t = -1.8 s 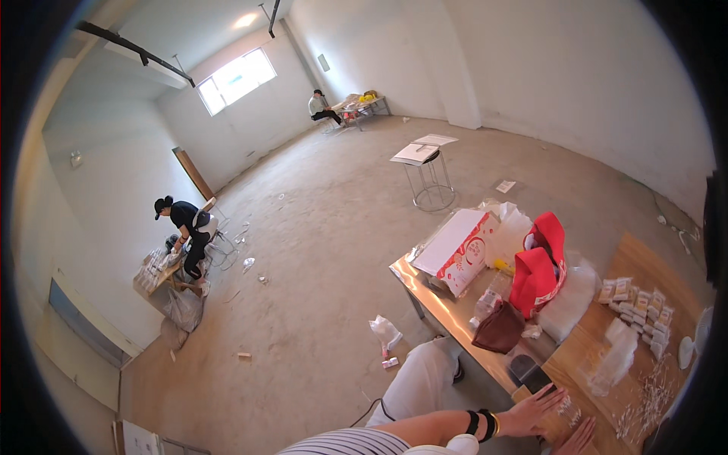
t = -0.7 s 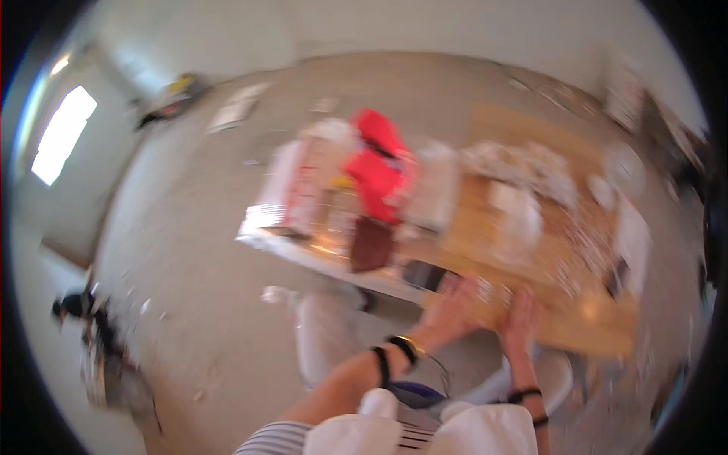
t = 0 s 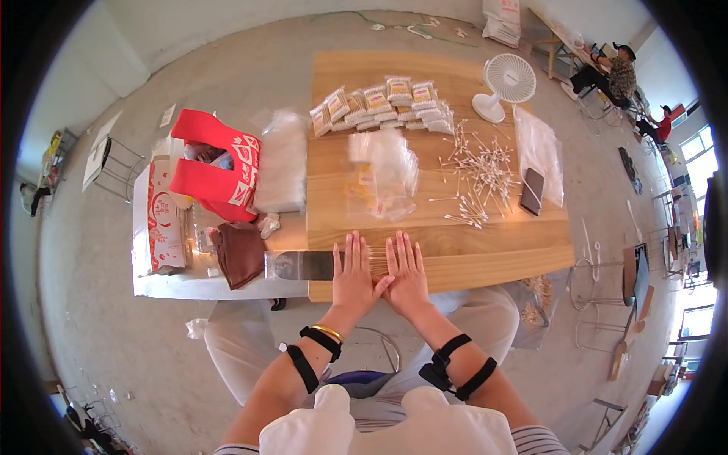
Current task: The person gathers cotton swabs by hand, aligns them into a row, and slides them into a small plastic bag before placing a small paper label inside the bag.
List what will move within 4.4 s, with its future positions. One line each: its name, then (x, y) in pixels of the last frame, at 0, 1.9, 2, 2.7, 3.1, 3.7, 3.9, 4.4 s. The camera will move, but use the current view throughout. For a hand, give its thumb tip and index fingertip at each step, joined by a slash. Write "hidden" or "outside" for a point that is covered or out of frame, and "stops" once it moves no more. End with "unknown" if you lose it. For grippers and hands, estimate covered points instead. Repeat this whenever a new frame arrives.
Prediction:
row of cotton swabs: (378, 260) (392, 259) (392, 259) (392, 256) (395, 258) (405, 264) (385, 258) (385, 259)
right hand: (375, 276)/(391, 239) (427, 219)/(433, 217) (423, 220)/(428, 218) (398, 236)/(401, 233) (404, 235)/(404, 231) (408, 261)/(413, 236) (400, 271)/(407, 240) (401, 263)/(406, 234)

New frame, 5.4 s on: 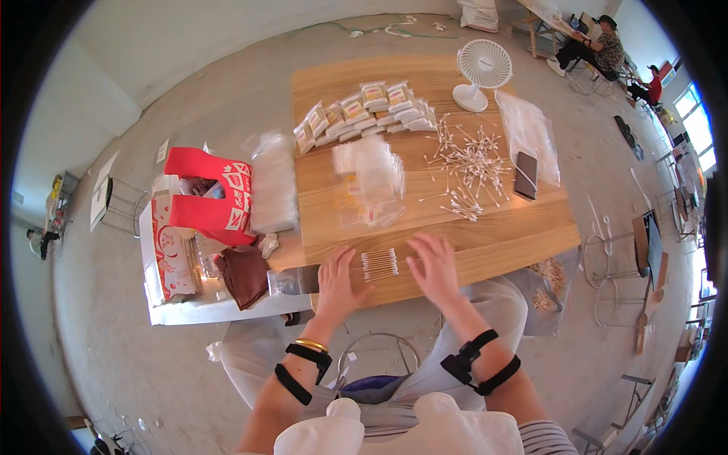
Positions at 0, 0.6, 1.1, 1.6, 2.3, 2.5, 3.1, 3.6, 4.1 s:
left hand: (366, 285)/(351, 251) (362, 324)/(352, 286) (361, 321)/(357, 282) (365, 327)/(356, 285) (369, 320)/(360, 282) (368, 315)/(360, 284) (371, 311)/(364, 283) (353, 303)/(329, 269) (255, 259)/(196, 221)
right hand: (415, 257)/(417, 237) (412, 276)/(420, 249) (408, 264)/(417, 239) (414, 264)/(422, 236) (414, 262)/(421, 236) (412, 258)/(420, 233) (414, 257)/(423, 231) (416, 244)/(424, 222) (303, 201)/(306, 155)

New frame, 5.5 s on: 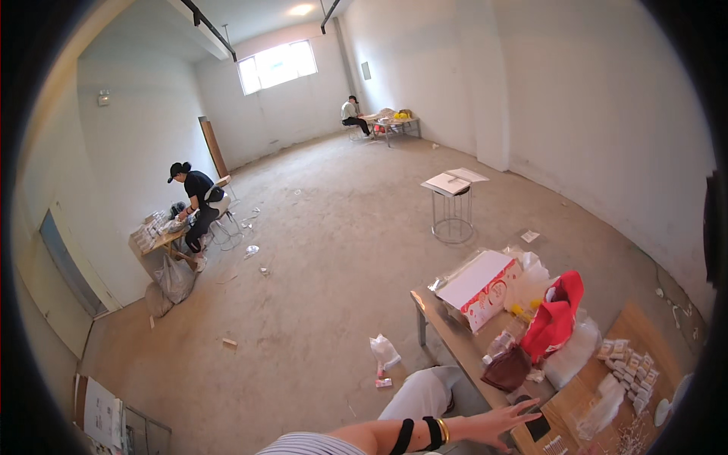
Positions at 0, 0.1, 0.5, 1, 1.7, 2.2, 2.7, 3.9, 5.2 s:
small yellow paper label: hidden hidden hidden hidden hidden hidden hidden (582, 401) (538, 404)
left hand: outside/(543, 415) outside/(535, 417) outside/(525, 425) outside/(529, 426) outside/(530, 444) outside/(553, 432) outside/(557, 433) (568, 409)/(570, 409) (537, 399)/(534, 382)
right hand: outside/(574, 448) outside/(573, 448) outside/(571, 454) outside outside (593, 446)/(597, 443) outside/(563, 448) outside/(559, 443) (534, 454)/(560, 442)

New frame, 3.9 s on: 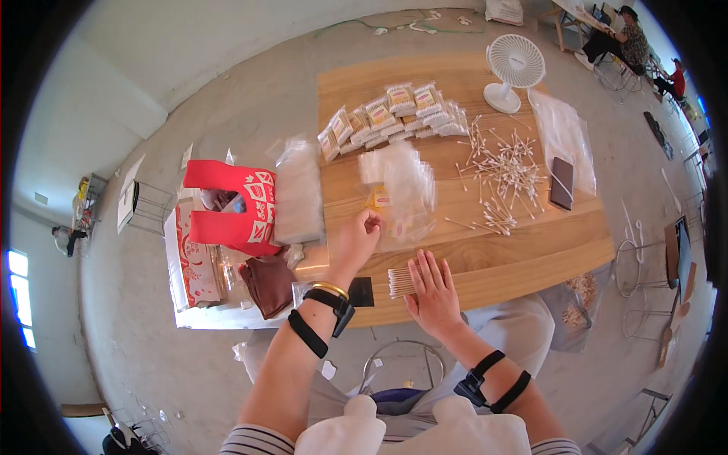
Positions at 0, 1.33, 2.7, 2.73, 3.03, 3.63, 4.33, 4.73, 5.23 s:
row of cotton swabs: (404, 282) (401, 282) (385, 283) (384, 284) (378, 283) (345, 291) stops
small yellow paper label: (379, 200) (348, 251) (380, 272) (379, 273) (376, 274) (346, 285) stops
left hand: (376, 224)/(379, 220) (339, 252)/(317, 244) (380, 277)/(371, 276) (381, 277)/(372, 274) (376, 279)/(368, 266) (335, 292)/(327, 287) (339, 296)/(324, 288) (340, 296)/(332, 292) (338, 296)/(330, 298)
right hand: (406, 296)/(413, 260) (405, 294)/(411, 258) (387, 293)/(392, 259) (387, 293)/(392, 259) (387, 294)/(389, 260) (356, 300)/(355, 269) stops

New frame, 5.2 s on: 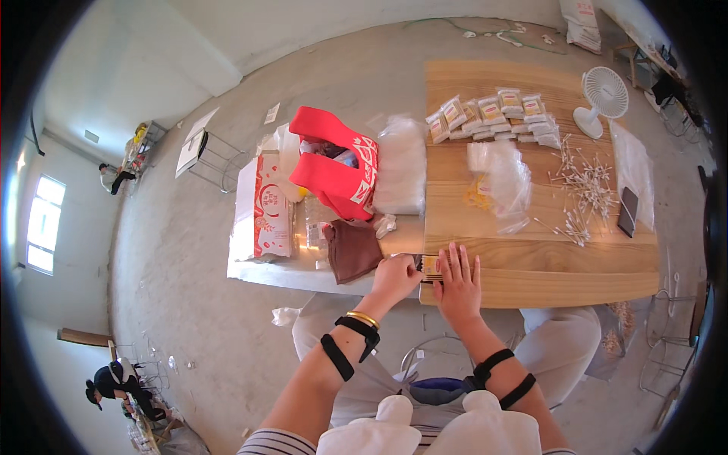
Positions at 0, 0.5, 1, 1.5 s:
left hand: (419, 275)/(410, 275) (419, 271)/(413, 273) (410, 260)/(405, 256) (403, 248)/(396, 262)
right hand: (438, 283)/(444, 251) (435, 284)/(443, 252) (419, 285)/(436, 249) (425, 288)/(447, 249)

